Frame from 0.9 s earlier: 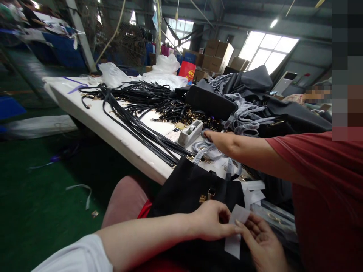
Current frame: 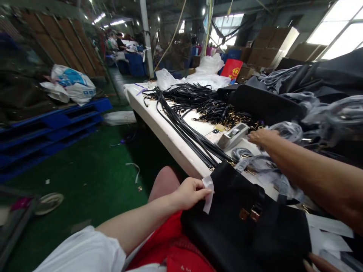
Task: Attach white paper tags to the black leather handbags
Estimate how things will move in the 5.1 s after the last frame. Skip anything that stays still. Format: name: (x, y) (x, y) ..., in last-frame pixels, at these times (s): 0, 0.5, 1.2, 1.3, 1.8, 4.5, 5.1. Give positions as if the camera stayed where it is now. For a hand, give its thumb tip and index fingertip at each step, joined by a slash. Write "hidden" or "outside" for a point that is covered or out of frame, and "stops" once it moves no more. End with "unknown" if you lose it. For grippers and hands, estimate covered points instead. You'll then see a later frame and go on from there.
black leather handbag with gold clasp: (243, 223) (242, 225) (233, 217) (232, 218) (244, 205) hidden hidden
white paper strip: (208, 193) (214, 196) (226, 186) (237, 181) (238, 183) hidden hidden
left hand: (213, 192)/(211, 198) (217, 195)/(214, 199) (228, 192)/(234, 191) (233, 187)/(242, 188) (231, 184)/(240, 187) unknown

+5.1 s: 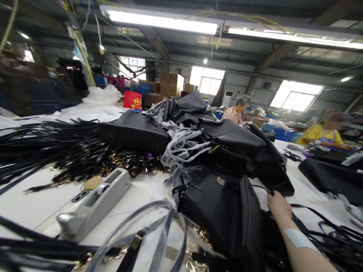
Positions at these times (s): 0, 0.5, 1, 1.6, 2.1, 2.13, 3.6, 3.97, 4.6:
thin black leather strap with tab: (267, 190) (210, 209) (144, 266) hidden hidden hidden outside outside hidden
right hand: (268, 190)/(271, 194) (197, 214)/(199, 201) (138, 224)/(148, 219) unknown

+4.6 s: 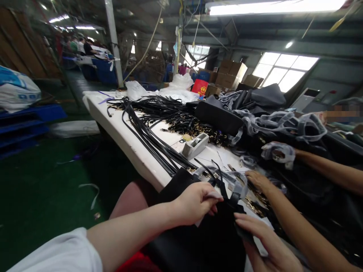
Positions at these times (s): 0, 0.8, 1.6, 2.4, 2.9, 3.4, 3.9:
black leather handbag with gold clasp: (196, 238) (190, 221) (193, 223) (194, 228) (192, 225) (193, 221) (188, 224)
white paper strip: (212, 197) (210, 192) (203, 183) (209, 196) (213, 201) (212, 190) (221, 201)
thin black leather strap with tab: (238, 223) (221, 193) (226, 199) (223, 197) (224, 199) (227, 200) (230, 206)
left hand: (218, 201)/(224, 205) (217, 196)/(216, 203) (221, 186)/(222, 193) (213, 199)/(225, 201) (213, 200)/(223, 203) (213, 200)/(214, 194) (225, 214)/(224, 207)

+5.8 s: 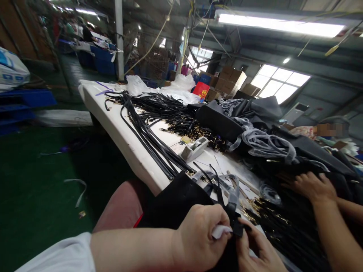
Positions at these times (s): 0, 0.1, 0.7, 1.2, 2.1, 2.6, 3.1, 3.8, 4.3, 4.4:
black leather handbag with gold clasp: (184, 215) (181, 214) (183, 210) (189, 219) (192, 240) (193, 244) stops
white paper strip: (221, 230) (220, 228) (220, 226) (214, 218) (205, 240) (196, 222) (204, 227) (224, 220) (204, 209) (197, 219)
thin black leather strap with tab: (236, 228) (235, 226) (234, 227) (234, 225) (217, 244) (223, 237) (226, 234) (220, 236) (223, 229) (227, 227)
left hand: (227, 234)/(227, 231) (226, 233)/(227, 229) (223, 231)/(225, 228) (225, 223)/(221, 220) (205, 251)/(208, 243) (196, 219)/(199, 231) (212, 232)/(206, 231) (244, 214)/(233, 226) (212, 210)/(207, 219) (211, 212)/(206, 222)

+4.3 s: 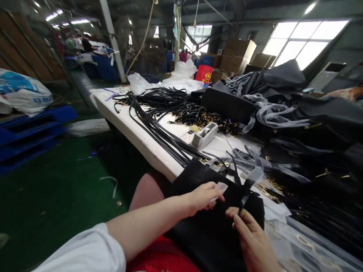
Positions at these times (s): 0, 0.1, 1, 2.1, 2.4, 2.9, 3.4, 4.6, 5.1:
white paper strip: (219, 190) (213, 200) (213, 208) (219, 210) (227, 200) (227, 198) (228, 197) (227, 192) (225, 190)
thin black leather strap with tab: (241, 207) (245, 206) (229, 196) (237, 199) (236, 196) (230, 196) (232, 195) (235, 188) (232, 187)
left hand: (228, 190)/(224, 200) (227, 192)/(223, 202) (230, 211)/(223, 207) (235, 205)/(234, 208) (235, 203)/(234, 204) (225, 199)/(225, 202) (231, 194)/(230, 199) (229, 186)/(227, 195) (220, 191)/(221, 195)
right hand: (236, 215)/(230, 213) (236, 216)/(232, 213) (237, 195)/(236, 193) (242, 191)/(240, 192) (232, 194)/(233, 203) (238, 198)/(234, 195) (234, 197)/(233, 200) (229, 192)/(226, 202) (221, 188)/(222, 200)

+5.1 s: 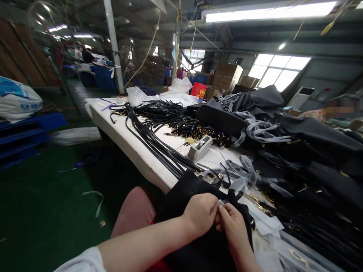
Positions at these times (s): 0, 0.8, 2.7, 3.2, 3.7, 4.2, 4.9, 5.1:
white paper strip: (221, 203) (229, 215) hidden (221, 205) (223, 206) (219, 222) (224, 209) (220, 205)
thin black leather strap with tab: (227, 200) (237, 209) hidden (228, 201) (229, 204) (230, 206) (230, 205) (228, 203)
left hand: (216, 204)/(216, 209) (237, 218)/(231, 231) (222, 210)/(221, 211) (218, 210)/(217, 194) (219, 210)/(219, 212) (221, 212)/(230, 205) (223, 208)/(223, 221) (219, 206)/(224, 204)
right hand: (217, 201)/(218, 214) (232, 213)/(234, 228) (192, 151)/(195, 156) (225, 208)/(227, 221) (223, 212)/(222, 221) (219, 208)/(217, 215) (220, 208)/(221, 215) (224, 208)/(222, 213)

